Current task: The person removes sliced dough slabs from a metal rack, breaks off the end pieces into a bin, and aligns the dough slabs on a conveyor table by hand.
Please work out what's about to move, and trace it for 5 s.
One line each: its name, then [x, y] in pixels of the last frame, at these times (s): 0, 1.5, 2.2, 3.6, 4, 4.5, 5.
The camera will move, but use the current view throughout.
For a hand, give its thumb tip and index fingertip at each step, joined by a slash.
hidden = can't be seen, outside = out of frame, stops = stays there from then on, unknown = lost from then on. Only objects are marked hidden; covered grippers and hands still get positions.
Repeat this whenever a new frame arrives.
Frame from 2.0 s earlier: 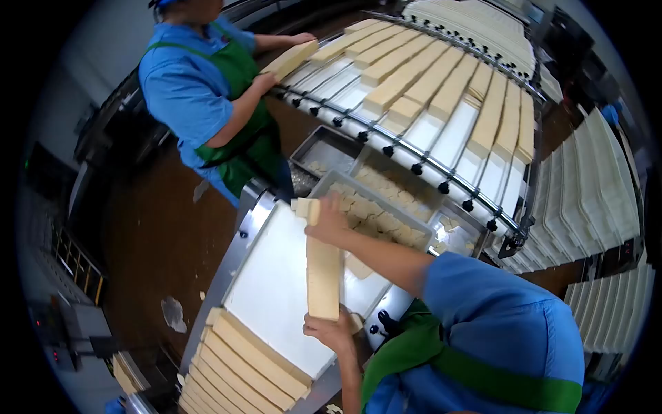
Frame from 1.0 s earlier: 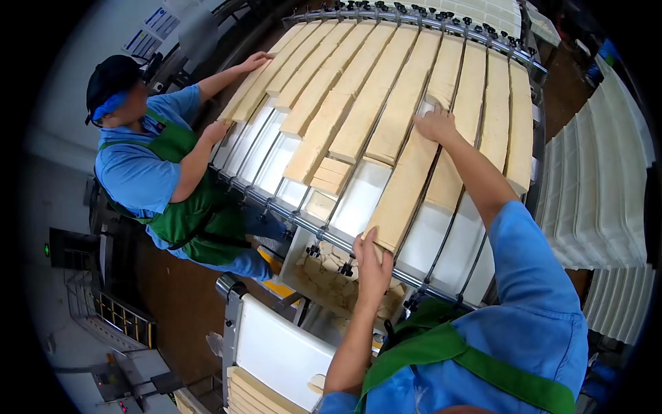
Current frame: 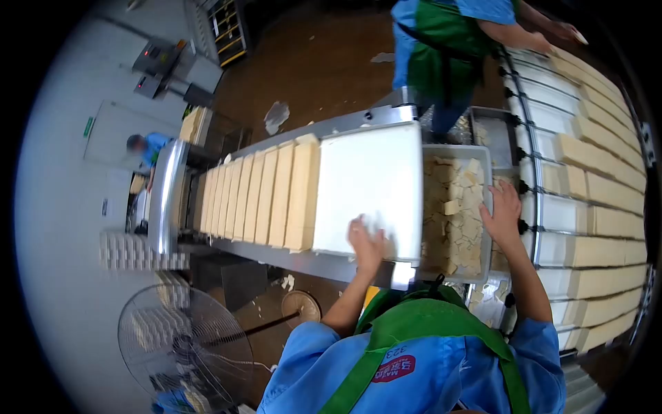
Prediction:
long sliced dough slab: [302, 195] [446, 196] [542, 206] [570, 216] [572, 214] [593, 221] [593, 220]
left hand: [381, 232]/[361, 216] [391, 226]/[385, 196] [507, 219]/[523, 182] [529, 227]/[542, 192] [535, 229]/[549, 199] [532, 222]/[544, 186] [521, 215]/[518, 184]
right hand: [483, 208]/[492, 187] [480, 178]/[510, 182] [586, 210]/[589, 217] [624, 244]/[630, 258] [625, 234]/[630, 241] [541, 207]/[554, 185] [538, 213]/[541, 198]

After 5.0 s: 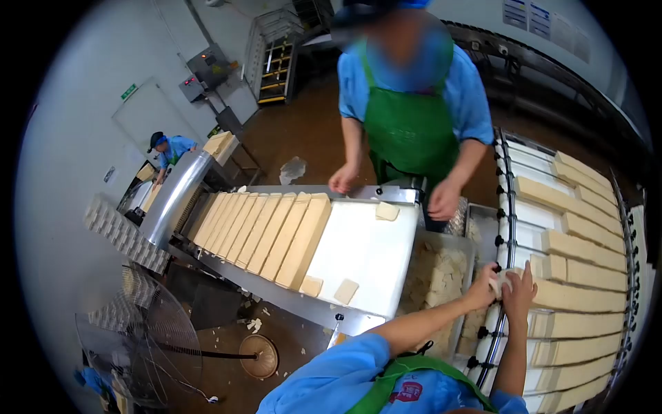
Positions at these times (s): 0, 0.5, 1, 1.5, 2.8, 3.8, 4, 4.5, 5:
long sliced dough slab: hidden hidden hidden [307, 237] [307, 237] [385, 255] [447, 293] outside [521, 405]
left hand: [493, 289]/[493, 263] [407, 326]/[420, 316] [410, 323]/[420, 315] [407, 323]/[417, 316] [308, 284]/[287, 269] [347, 283]/[336, 258] [392, 304]/[398, 273] outside outside/[496, 413]
right hand: [508, 287]/[512, 275] [508, 283]/[527, 281] [520, 326]/[536, 323] [540, 325]/[566, 324] [362, 246]/[369, 233] [402, 235]/[435, 238] [484, 294]/[509, 303] [539, 405]/[540, 405] [553, 395]/[555, 395]

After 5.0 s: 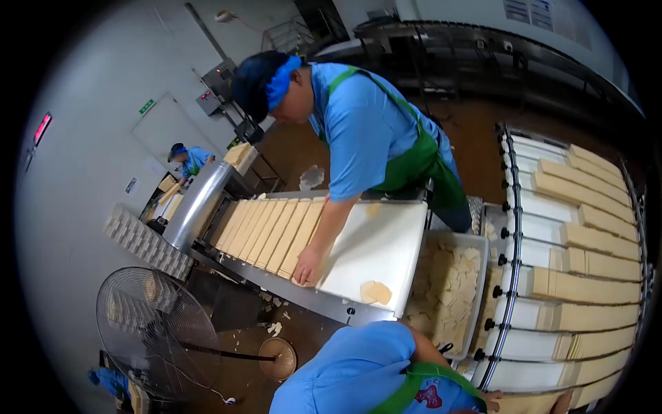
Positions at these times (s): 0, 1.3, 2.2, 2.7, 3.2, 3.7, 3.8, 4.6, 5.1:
long sliced dough slab: [530, 404] [557, 403] stops
long sliced dough slab: hidden [306, 238] [305, 227] [324, 232] [424, 265] [508, 381] [519, 382] [527, 378] [559, 377]
left hand: outside/[501, 410] [440, 301]/[448, 289] [313, 274]/[296, 263] [320, 278]/[304, 266] [376, 284]/[375, 257] [445, 388]/[474, 373] [460, 389]/[486, 376] [492, 364]/[515, 355] [424, 311]/[430, 296]
right hand: [565, 394]/[567, 394] [516, 305]/[518, 303] [329, 222]/[341, 209] [335, 215]/[354, 205] [459, 261]/[489, 270] [549, 370]/[548, 379] [563, 367]/[560, 372] [563, 360]/[575, 368] [503, 296]/[521, 283]

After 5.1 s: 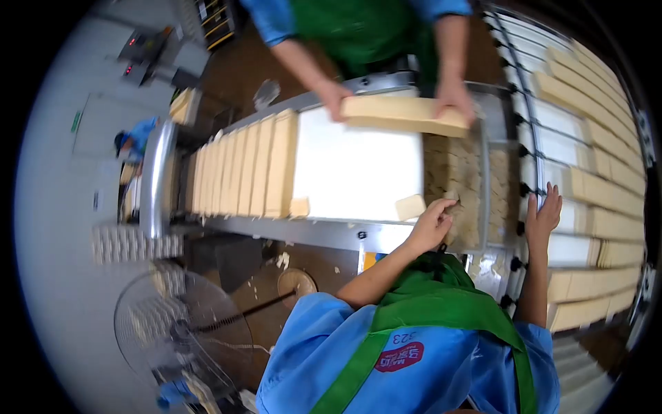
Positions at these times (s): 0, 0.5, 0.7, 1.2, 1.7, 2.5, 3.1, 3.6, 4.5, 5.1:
long sliced dough slab: [281, 164] [281, 164] [280, 159] [288, 160] [385, 150] [555, 253] [571, 253] [575, 247] [588, 255] [588, 255]
small dough end piece: hidden hidden hidden hidden hidden hidden [375, 210] [375, 210] [441, 227] hidden
left hand: [450, 223]/[453, 203] [293, 209]/[267, 206] [298, 203]/[273, 200] [303, 203]/[278, 199] [348, 190]/[332, 166] [523, 273]/[542, 246] [542, 270]/[559, 248] [522, 239]/[543, 219] [383, 168]/[383, 155] [401, 215]/[393, 206]
right hand: [533, 196]/[549, 183] [381, 164]/[384, 145] [332, 154]/[334, 135] [278, 131]/[286, 115] [399, 122]/[435, 116] [596, 240]/[593, 250] [603, 247]/[613, 256] [578, 221]/[592, 219] [518, 198]/[528, 185] [516, 194]/[527, 186]

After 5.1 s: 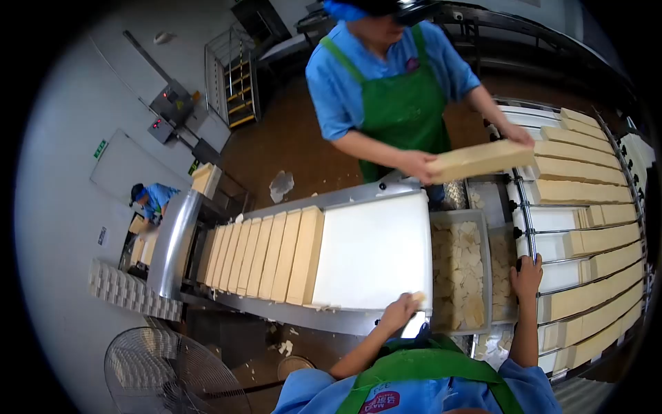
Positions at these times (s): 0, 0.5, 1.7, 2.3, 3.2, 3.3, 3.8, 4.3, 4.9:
long sliced dough slab: [305, 256] [305, 256] [391, 249] [530, 212] [567, 215] [568, 215] [568, 215] [557, 219] [574, 216]
left hand: [416, 302]/[409, 296] [313, 296]/[288, 293] [367, 294]/[352, 275] [497, 230]/[497, 200] [533, 228]/[536, 202] [535, 228]/[537, 202] [536, 227]/[539, 200] [527, 223]/[534, 208] [368, 278]/[351, 270]
right hand: [514, 270]/[523, 260] [467, 255]/[477, 240] [400, 224]/[428, 215] [562, 200]/[572, 212] [584, 208]/[589, 211] [585, 204]/[591, 206] [585, 204]/[593, 206] [577, 205]/[591, 210] [536, 223]/[539, 218]

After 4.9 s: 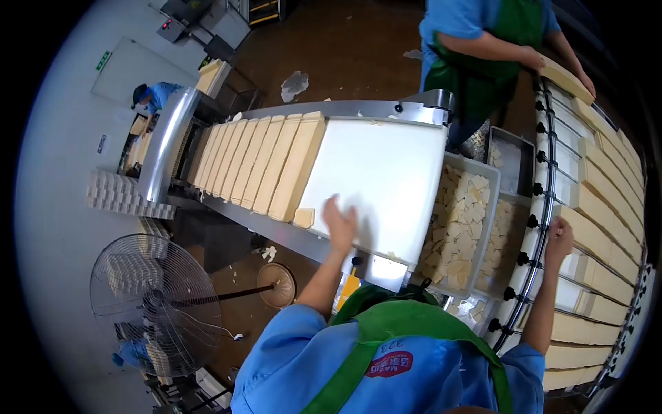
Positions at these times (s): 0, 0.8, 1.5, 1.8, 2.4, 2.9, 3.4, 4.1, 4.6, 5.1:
long sliced dough slab: [298, 168] [297, 159] [379, 168] [472, 220] [561, 300] [575, 308] [565, 294] [527, 315] [527, 315] hidden
long sliced dough slab: hidden hidden hidden hidden hidden hidden [278, 170] [278, 170] [281, 160] [289, 161]
left hand: [353, 208]/[336, 195] [304, 209]/[279, 199] [340, 212]/[326, 188] [404, 227]/[399, 194] [514, 295]/[538, 275] [532, 294]/[552, 281] [486, 268]/[500, 254] [293, 213]/[271, 208] [295, 209]/[273, 199] [299, 210]/[278, 202]
right hand: [554, 222]/[558, 218] [310, 136]/[323, 119] [391, 146]/[426, 143] [506, 212]/[532, 231] [586, 291]/[582, 299] [591, 299]/[594, 306] [581, 282]/[590, 285] [424, 228]/[423, 223] [317, 168]/[322, 150] [296, 133]/[310, 122]

